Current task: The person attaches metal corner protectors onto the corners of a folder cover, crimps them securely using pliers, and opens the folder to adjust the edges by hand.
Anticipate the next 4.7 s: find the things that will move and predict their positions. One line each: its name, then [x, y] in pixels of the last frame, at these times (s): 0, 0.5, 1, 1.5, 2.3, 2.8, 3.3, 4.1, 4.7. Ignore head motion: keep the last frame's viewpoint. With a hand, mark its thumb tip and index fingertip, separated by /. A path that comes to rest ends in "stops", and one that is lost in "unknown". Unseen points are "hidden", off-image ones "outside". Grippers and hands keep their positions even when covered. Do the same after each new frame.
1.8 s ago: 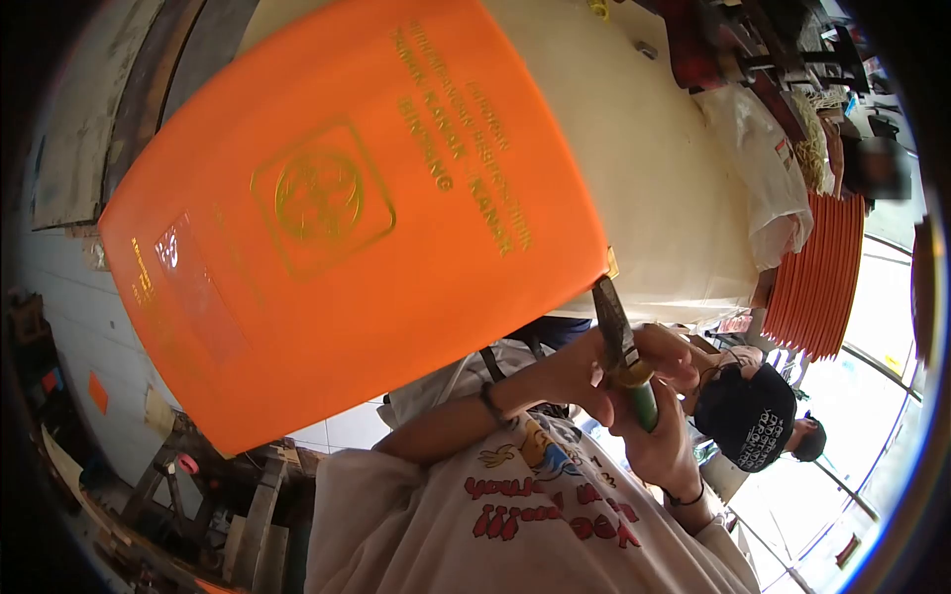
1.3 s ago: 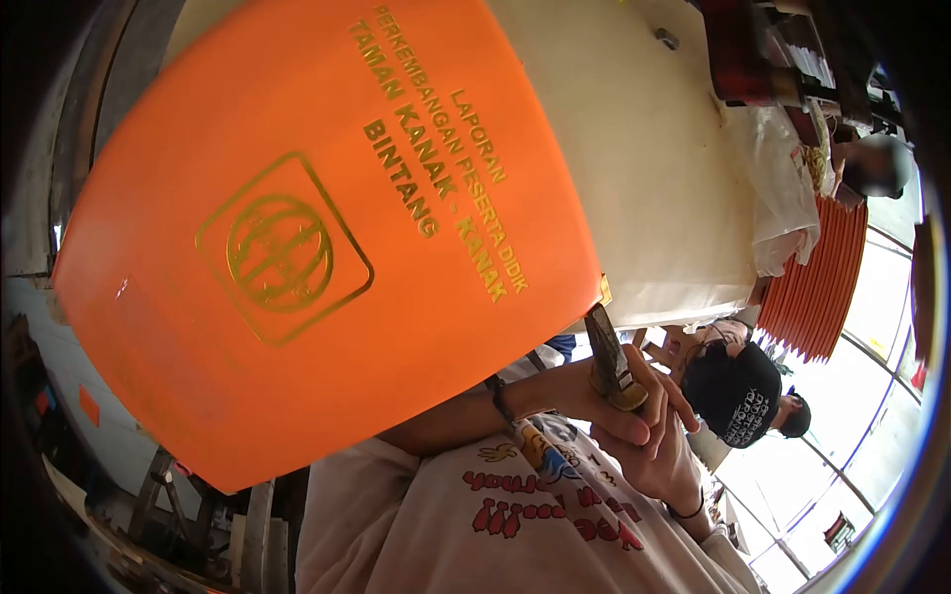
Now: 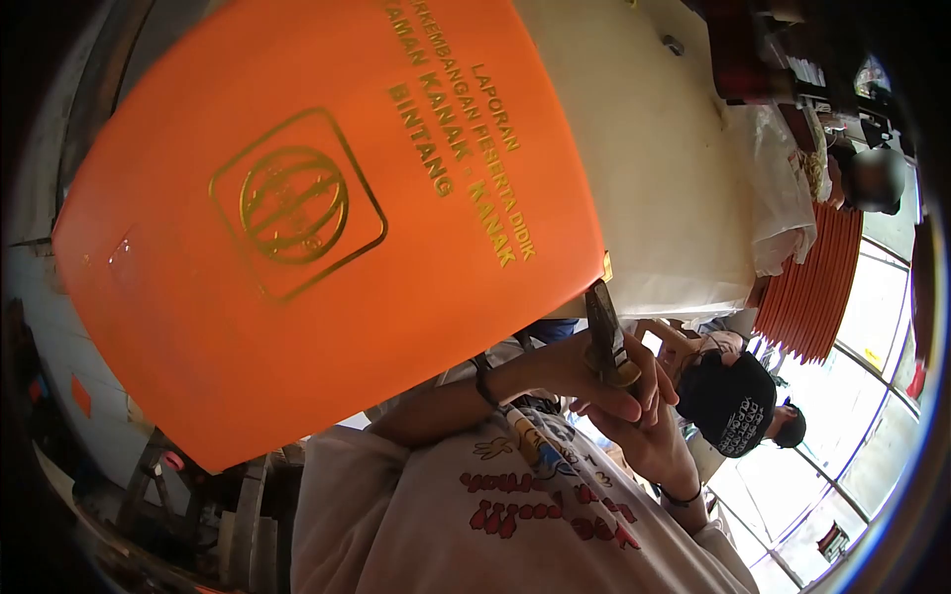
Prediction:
orange folder with gold lettering: [312, 215] [312, 215] [312, 215] [312, 215] [299, 195] [297, 193] [290, 198] [301, 206] [301, 206]
green and yellow handled pliers: [611, 349] [612, 349] [618, 347] [611, 367] [696, 334] [658, 355] [611, 378] [589, 391] [615, 385]
gold metal corner protector: [606, 269] [606, 269] [606, 269] [606, 269] [597, 273] [590, 266] [572, 323] [582, 330] [582, 330]
left hand: [635, 421]/[627, 409] [612, 435]/[630, 413] [615, 427]/[646, 402] [623, 437]/[644, 416] [578, 302]/[612, 267] [595, 289]/[612, 250] [537, 339]/[591, 323] [576, 361]/[580, 315] [534, 403]/[530, 324]
right hand: [590, 419]/[587, 391] [588, 421]/[588, 386] [609, 400]/[630, 360] [606, 426]/[614, 405] [683, 389]/[662, 375] [649, 409]/[654, 386] [606, 435]/[594, 416] [575, 447]/[566, 409] [604, 442]/[585, 406]

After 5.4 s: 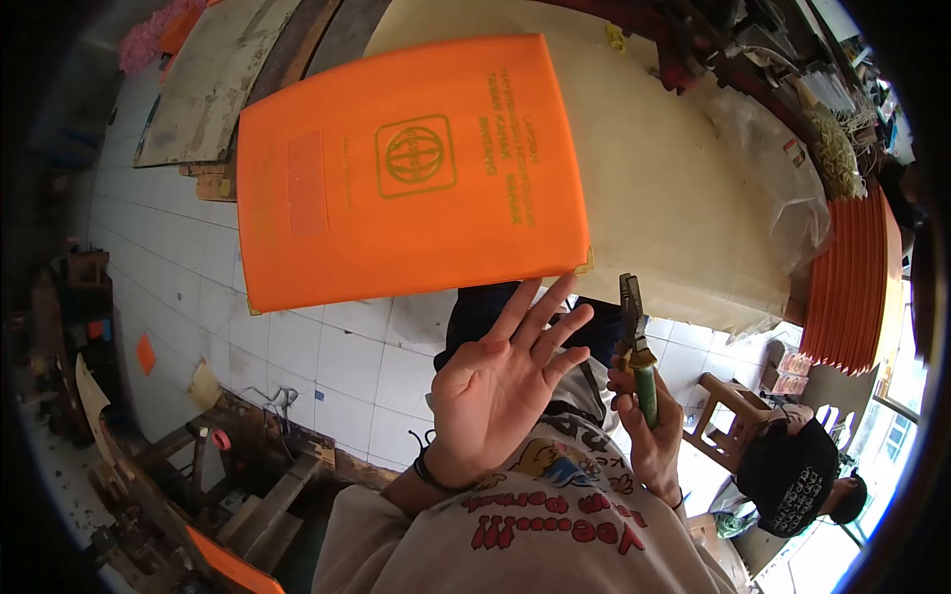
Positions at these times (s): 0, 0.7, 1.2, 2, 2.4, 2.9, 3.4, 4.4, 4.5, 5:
orange folder with gold lettering: [409, 166] [408, 165] [409, 155] [413, 172] [416, 170] [415, 173] [414, 171] [409, 159] [420, 148] [432, 133]
green and yellow handled pliers: [639, 346] [648, 331] [648, 333] [612, 332] [611, 331] [607, 338] [606, 333] [612, 339] [607, 354] [622, 367]
gold metal corner protector: [587, 264] [587, 264] [617, 245] [607, 263] [609, 260] [609, 263] [606, 260] [593, 260] [583, 275] [560, 289]
left hand: [501, 340]/[548, 273] [473, 352]/[528, 259] [507, 322]/[547, 244] [542, 242]/[557, 223] [545, 244]/[560, 230] [542, 243]/[559, 230] [541, 242]/[556, 229] [542, 247]/[559, 235] [536, 251]/[554, 239] [530, 272]/[527, 245]
right hand: [625, 398]/[611, 379] [646, 380]/[621, 359] [643, 386]/[620, 368] [610, 391]/[591, 375] [604, 391]/[587, 378] [585, 404]/[578, 374] [590, 397]/[579, 376] [605, 399]/[607, 375] [600, 419]/[598, 400] [635, 418]/[605, 392]

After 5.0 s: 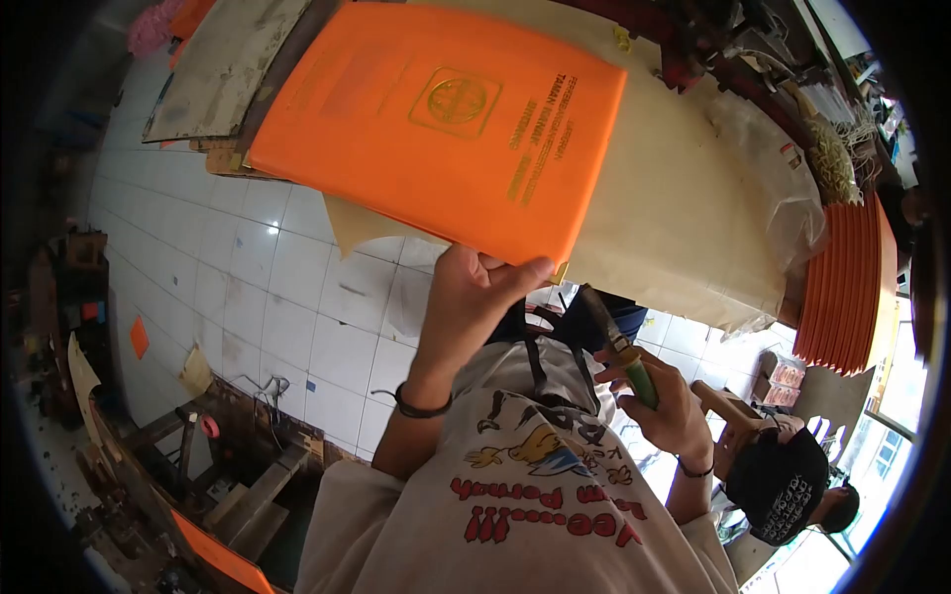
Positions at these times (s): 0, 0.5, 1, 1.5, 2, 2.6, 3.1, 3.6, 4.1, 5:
orange folder with gold lettering: [443, 119] [444, 123] [434, 117] [443, 111] [440, 108] [435, 103] [430, 114] [445, 120] [438, 125] [473, 128]
green and yellow handled pliers: [621, 347] [621, 315] [627, 310] [630, 292] [594, 279] [588, 315] [684, 173] stops
gold metal corner protector: [560, 273] [559, 283] [579, 264] [564, 242] [560, 238] [552, 245] [535, 264] [588, 251] [612, 241] [612, 241]
left hand: [535, 248]/[531, 225] [535, 266]/[536, 249] [546, 279]/[538, 247] [527, 236]/[545, 230] [525, 238]/[543, 234] [524, 247]/[542, 254] [490, 271]/[516, 263] [560, 276]/[573, 261] [280, 236]/[257, 209] [296, 259]/[276, 229]
right hand: [632, 404]/[603, 376] [653, 355]/[620, 336] [644, 358]/[611, 318] [603, 341]/[604, 341] [564, 328]/[564, 323] [567, 360]/[563, 351] [680, 218]/[704, 194] [587, 297]/[602, 274] [599, 372]/[610, 362] [597, 359]/[622, 331]

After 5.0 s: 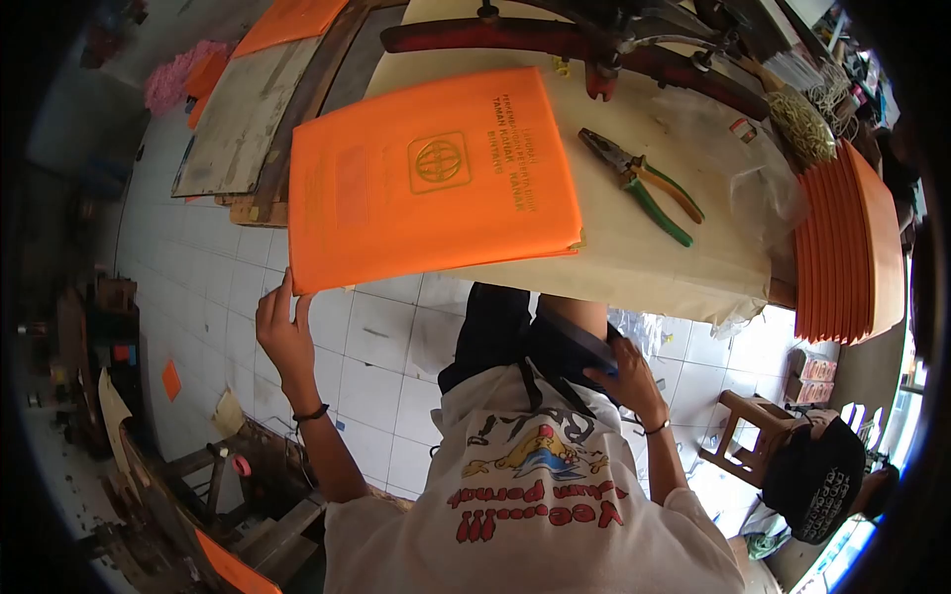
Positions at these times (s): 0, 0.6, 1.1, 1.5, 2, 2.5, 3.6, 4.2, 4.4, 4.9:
orange folder with gold lettering: [431, 171] [426, 170] [423, 174] [411, 166] [371, 140] [377, 98] [384, 103] [408, 100] [419, 88] [422, 80]
gold metal corner protector: [575, 245] [575, 245] [575, 245] [605, 233] [602, 9] outside outside stops
left hand: [307, 292]/[288, 267] [303, 291]/[286, 275] [299, 291]/[286, 276] [262, 274]/[262, 260] [172, 146]/[179, 137] [176, 72]/[187, 57] outside outside outside outside
right hand: [590, 369]/[612, 340] [588, 367]/[606, 337] [585, 375]/[587, 356] [593, 238]/[595, 208] [586, 13]/outside outside outside outside outside outside

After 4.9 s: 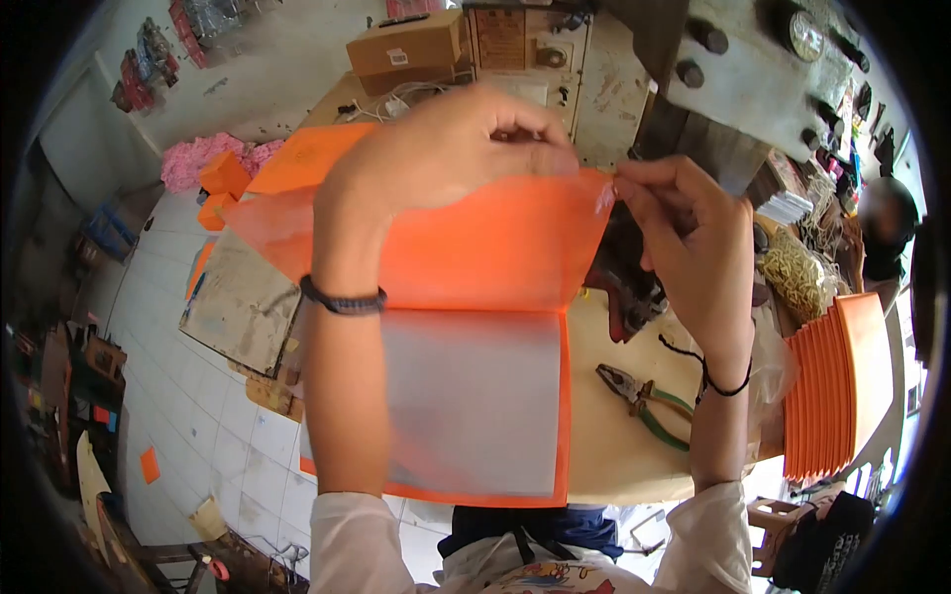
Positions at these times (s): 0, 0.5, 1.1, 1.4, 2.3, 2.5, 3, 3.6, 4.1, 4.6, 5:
orange folder with gold lettering: [453, 319] [470, 318] [492, 294] [500, 302] [538, 362] [539, 359] [533, 363] [533, 368] [534, 379] [520, 369] [512, 364]
gold metal corner protector: [611, 175] [608, 171] [614, 190] [624, 201] [620, 275] [623, 274] [630, 269] [620, 269] [616, 276] hidden hidden
left hand: [564, 168]/[560, 165] [564, 168]/[588, 158] [556, 180]/[588, 168] [566, 194]/[588, 185] [563, 273]/[578, 249] [564, 273]/[581, 251] [579, 267]/[579, 250] [573, 271]/[576, 258] [570, 277]/[578, 261] [564, 273]/[559, 251] [561, 269]/[563, 253]
right hand: [635, 195]/[631, 182] [645, 223]/[642, 184] [634, 218]/[631, 203] [634, 220]/[633, 207] [655, 277]/[634, 261] [651, 268]/[633, 246] [642, 274]/[632, 256] [648, 277]/[641, 261] [639, 270]/[642, 265] [636, 264]/[634, 255] [636, 261]/[637, 252]

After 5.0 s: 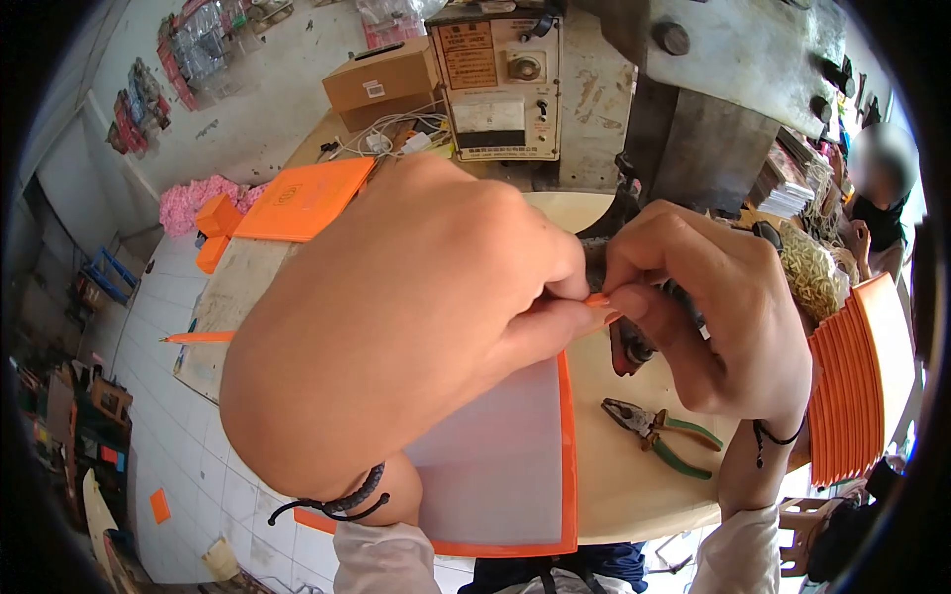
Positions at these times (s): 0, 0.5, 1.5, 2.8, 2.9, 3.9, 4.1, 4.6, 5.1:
orange folder with gold lettering: [483, 431] [477, 433] [453, 431] [425, 512] [429, 506] [468, 479] stops
green and yellow handled pliers: [655, 428] [655, 428] [655, 428] [670, 451] [686, 479] [614, 572] stops
left hand: [537, 310]/[538, 290] [537, 311]/[532, 289] [551, 298]/[527, 277] [482, 583]/[489, 579] [497, 581]/[506, 574] [568, 531]/[583, 524] stops
right hand: [633, 288]/[632, 278] [632, 299]/[633, 281] [609, 316]/[616, 283] [683, 490]/[686, 467] [697, 523]/[685, 503] outside/[586, 586] outside/[586, 587] outside outside/[594, 593]

